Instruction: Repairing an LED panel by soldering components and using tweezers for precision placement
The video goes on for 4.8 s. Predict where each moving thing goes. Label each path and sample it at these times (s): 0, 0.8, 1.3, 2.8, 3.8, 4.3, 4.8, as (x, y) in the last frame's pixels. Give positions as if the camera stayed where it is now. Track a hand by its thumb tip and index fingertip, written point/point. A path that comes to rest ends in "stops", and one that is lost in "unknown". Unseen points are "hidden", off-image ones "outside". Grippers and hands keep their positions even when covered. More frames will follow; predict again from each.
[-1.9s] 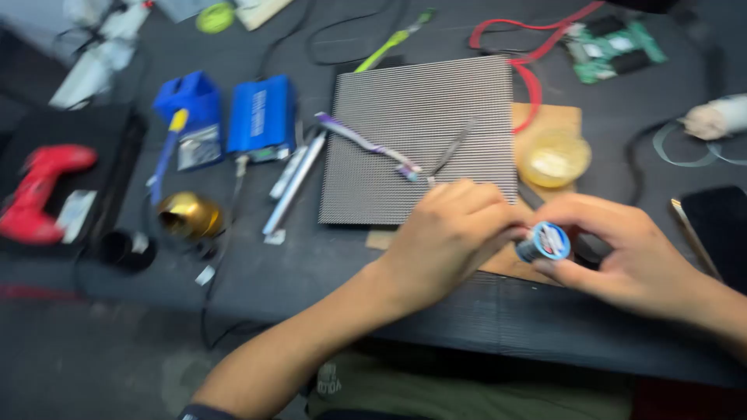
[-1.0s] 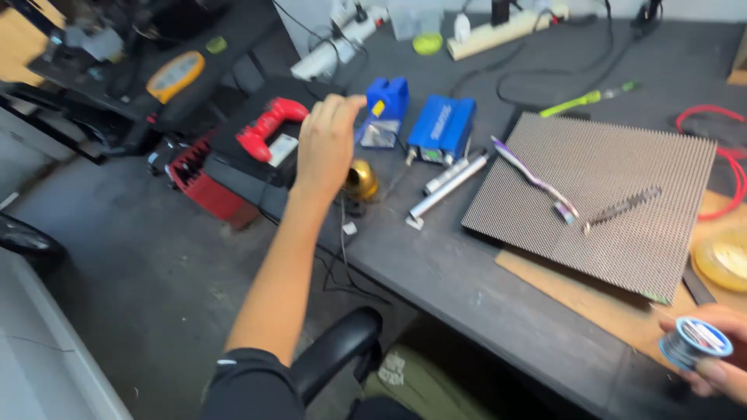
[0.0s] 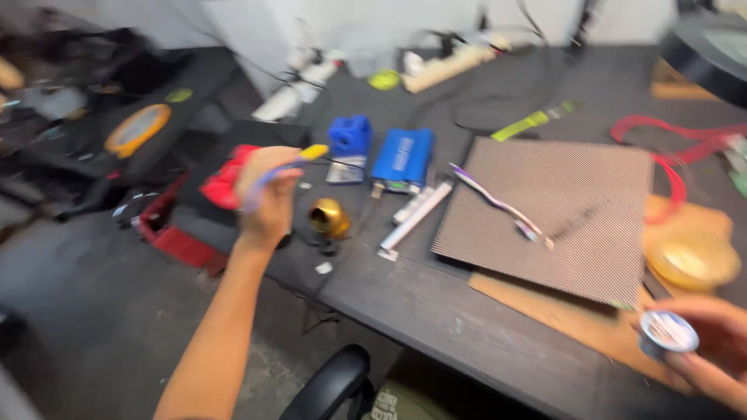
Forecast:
blue and yellow soldering iron: (292, 163) (540, 288) (548, 292) hidden (545, 275) (542, 291) (550, 295)
blue spool of solder wire: (666, 335) (653, 339) (655, 337) (667, 334) (638, 338) (633, 340) (640, 342)
left hand: (287, 177)/(298, 174) (568, 276)/(562, 273) (569, 279)/(575, 272) unknown
right hand: (673, 359)/(651, 311) (656, 349)/(654, 323) (660, 340)/(659, 328) (670, 355)/(651, 295) (639, 347)/(641, 324) (636, 349)/(639, 330) (640, 353)/(649, 332)

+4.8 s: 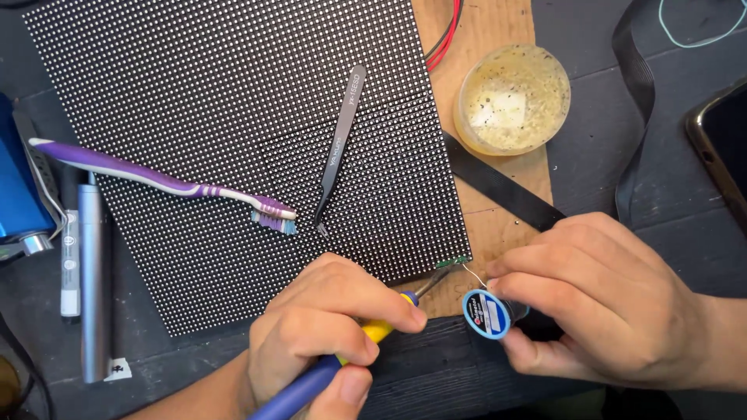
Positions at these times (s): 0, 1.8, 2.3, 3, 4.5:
blue and yellow soldering iron: (343, 358) (366, 352) (366, 353) (362, 354) outside
blue spool of solder wire: (493, 312) (497, 304) (518, 326) (517, 323) hidden
left hand: (359, 372)/(364, 352) (386, 361)/(391, 351) (383, 360)/(388, 352) (378, 367)/(384, 356) outside
right hand: (500, 331)/(497, 284) (504, 324)/(501, 278) (523, 337)/(523, 302) (518, 334)/(517, 299) unknown

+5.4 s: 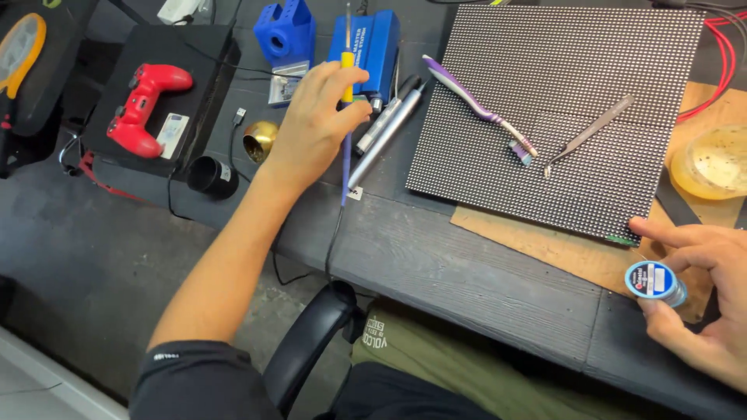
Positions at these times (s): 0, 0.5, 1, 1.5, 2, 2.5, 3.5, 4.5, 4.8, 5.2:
blue and yellow soldering iron: (347, 103) (376, 97) (533, 210) (577, 222) (586, 225) (592, 227) stops
blue spool of solder wire: (655, 282) (657, 281) (663, 278) (667, 274) stops
left hand: (357, 105)/(358, 108) (386, 99)/(390, 101) (533, 254)/(537, 212) (587, 227)/(579, 226) (596, 232)/(588, 234) stops
right hand: (643, 299)/(662, 272) (653, 301)/(668, 274) (658, 289)/(670, 266) (668, 278)/(674, 258) (669, 280)/(681, 260) stops

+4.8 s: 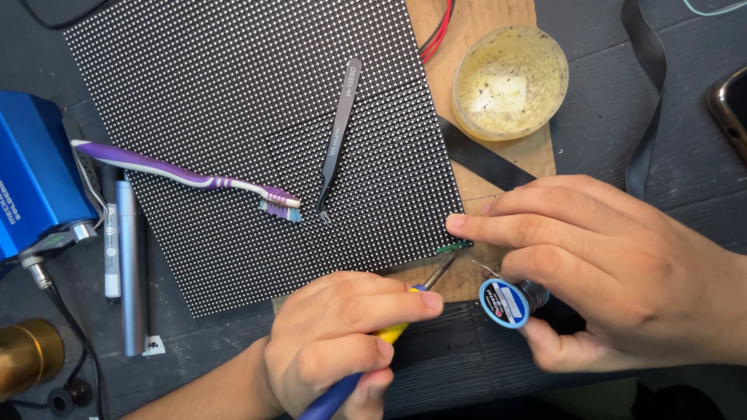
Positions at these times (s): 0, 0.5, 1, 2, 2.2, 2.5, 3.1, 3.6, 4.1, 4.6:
blue spool of solder wire: (511, 301) (510, 299) (496, 295) (491, 292) (491, 291) (491, 291) (498, 299) (505, 301) (509, 301) (510, 303)
left hand: (379, 380)/(378, 359) (370, 385)/(370, 358) (366, 385)/(366, 358) (371, 379)/(375, 356) (373, 379)/(377, 356) (377, 377)/(380, 354) (375, 379)/(378, 356) (374, 383)/(373, 360) (392, 384)/(394, 361) (392, 384)/(391, 357)
right hand: (516, 299)/(516, 277) (513, 299)/(516, 276) (498, 297)/(507, 274) (493, 300)/(493, 272) (494, 300)/(491, 270) (493, 299)/(493, 272) (500, 301)/(496, 274) (509, 300)/(502, 271) (512, 304)/(509, 277) (513, 306)/(514, 279)

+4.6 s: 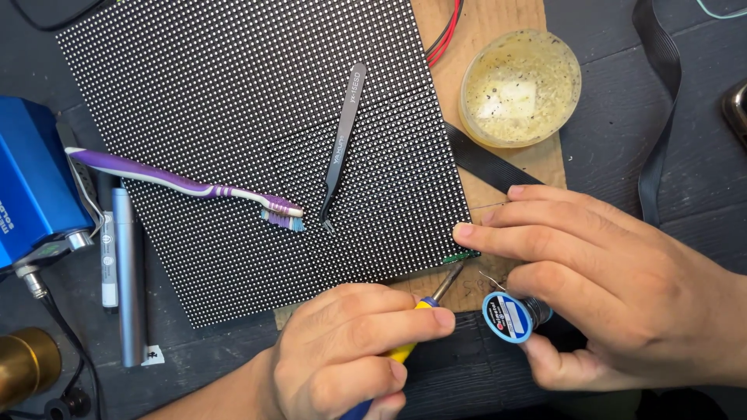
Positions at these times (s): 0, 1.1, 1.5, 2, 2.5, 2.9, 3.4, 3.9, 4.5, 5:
blue and yellow soldering iron: (384, 375) (391, 376) (393, 375) (389, 379) (407, 371) (409, 371) (408, 374) (410, 374) (403, 376) (404, 378)
blue spool of solder wire: (515, 315) (516, 317) (517, 316) (520, 314) (526, 313) (523, 310) (519, 308) (512, 306) (510, 305) (506, 303)
left hand: (394, 403)/(393, 374) (402, 409)/(400, 376) (403, 403)/(404, 375) (398, 396)/(400, 383) (422, 385)/(404, 384) (425, 386)/(405, 384) (426, 385)/(402, 384) (427, 384)/(406, 385) (416, 393)/(398, 387) (421, 390)/(401, 388)

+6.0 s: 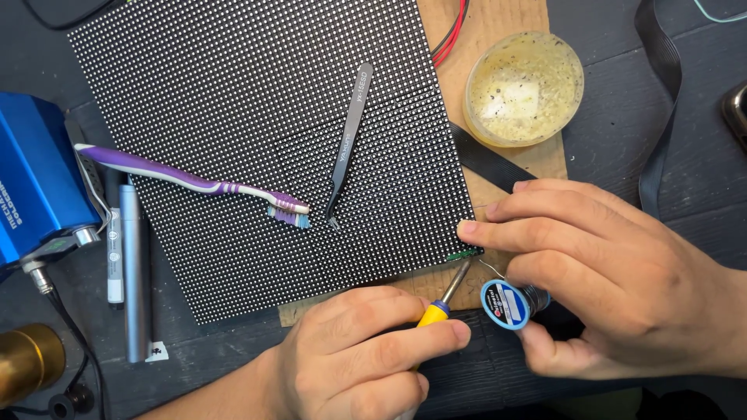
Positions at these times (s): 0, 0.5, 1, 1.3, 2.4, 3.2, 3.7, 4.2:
blue and yellow soldering iron: (410, 369) (407, 381) (400, 397) outside outside outside outside outside
blue spool of solder wire: (512, 302) (518, 305) (524, 312) (559, 319) hidden hidden hidden hidden
left hand: (425, 382)/(410, 379) (419, 402)/(417, 379) outside/(394, 418) outside outside outside outside outside
right hand: (512, 304)/(516, 280) (518, 311)/(520, 281) (528, 318)/(518, 290) (561, 334)/(559, 300) unknown

